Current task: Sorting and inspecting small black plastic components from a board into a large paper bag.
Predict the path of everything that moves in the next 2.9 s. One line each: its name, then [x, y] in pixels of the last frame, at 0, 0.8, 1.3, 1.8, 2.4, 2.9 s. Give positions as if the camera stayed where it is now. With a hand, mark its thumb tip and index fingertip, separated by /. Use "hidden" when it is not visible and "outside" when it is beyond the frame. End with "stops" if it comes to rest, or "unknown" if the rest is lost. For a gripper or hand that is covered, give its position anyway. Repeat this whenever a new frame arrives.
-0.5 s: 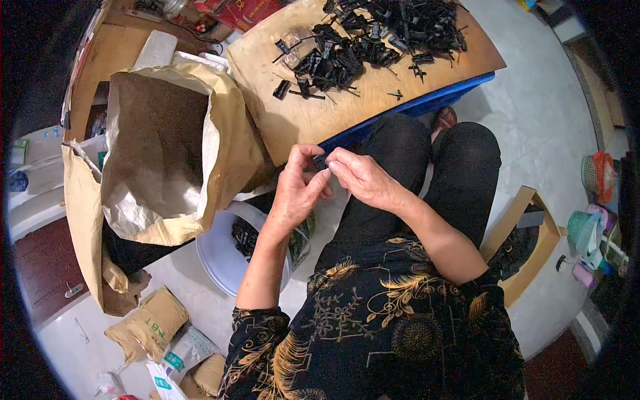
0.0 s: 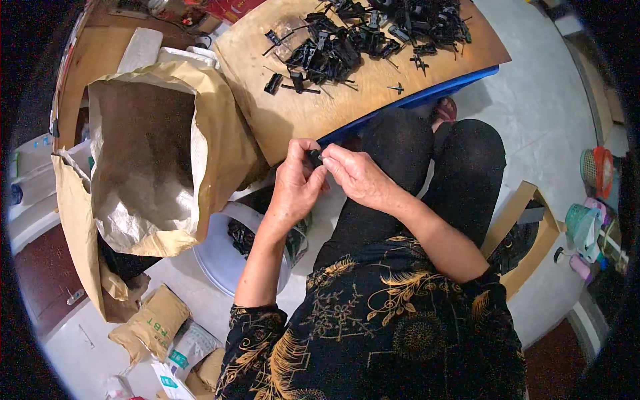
small black plastic component: [314, 158] [313, 157] [334, 168] [321, 157] [322, 151] [326, 151]
small metal trimming blade: hidden [338, 141] [350, 149] [326, 156] stops
left hand: [324, 168]/[316, 149] [309, 158]/[310, 135] [342, 181]/[344, 150] [322, 164]/[321, 141] stops
right hand: [327, 161]/[328, 160] [333, 154]/[327, 150] [335, 162]/[329, 157] [332, 156]/[318, 152] stops

